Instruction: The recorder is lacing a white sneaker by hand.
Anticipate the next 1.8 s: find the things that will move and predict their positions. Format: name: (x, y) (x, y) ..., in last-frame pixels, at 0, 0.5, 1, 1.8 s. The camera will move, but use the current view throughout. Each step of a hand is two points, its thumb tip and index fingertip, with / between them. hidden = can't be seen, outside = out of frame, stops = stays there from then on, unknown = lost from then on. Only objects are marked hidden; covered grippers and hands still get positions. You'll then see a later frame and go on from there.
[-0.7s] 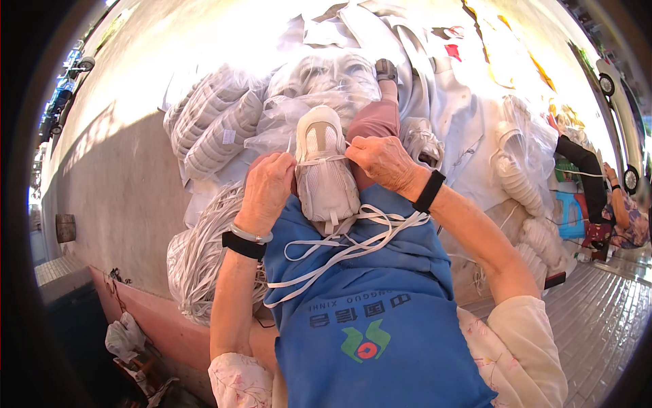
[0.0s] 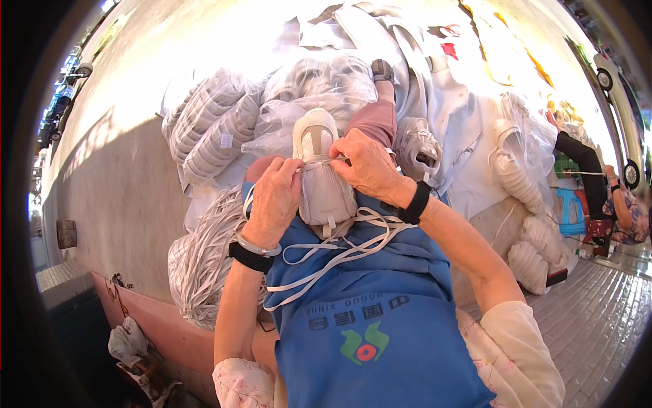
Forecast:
left hand: (299, 173)/(300, 165) (298, 169)/(296, 167) (289, 182)/(288, 177) (294, 166)/(292, 167)
right hand: (334, 161)/(336, 155) (330, 159)/(330, 152) (357, 161)/(349, 150) (341, 155)/(343, 158)

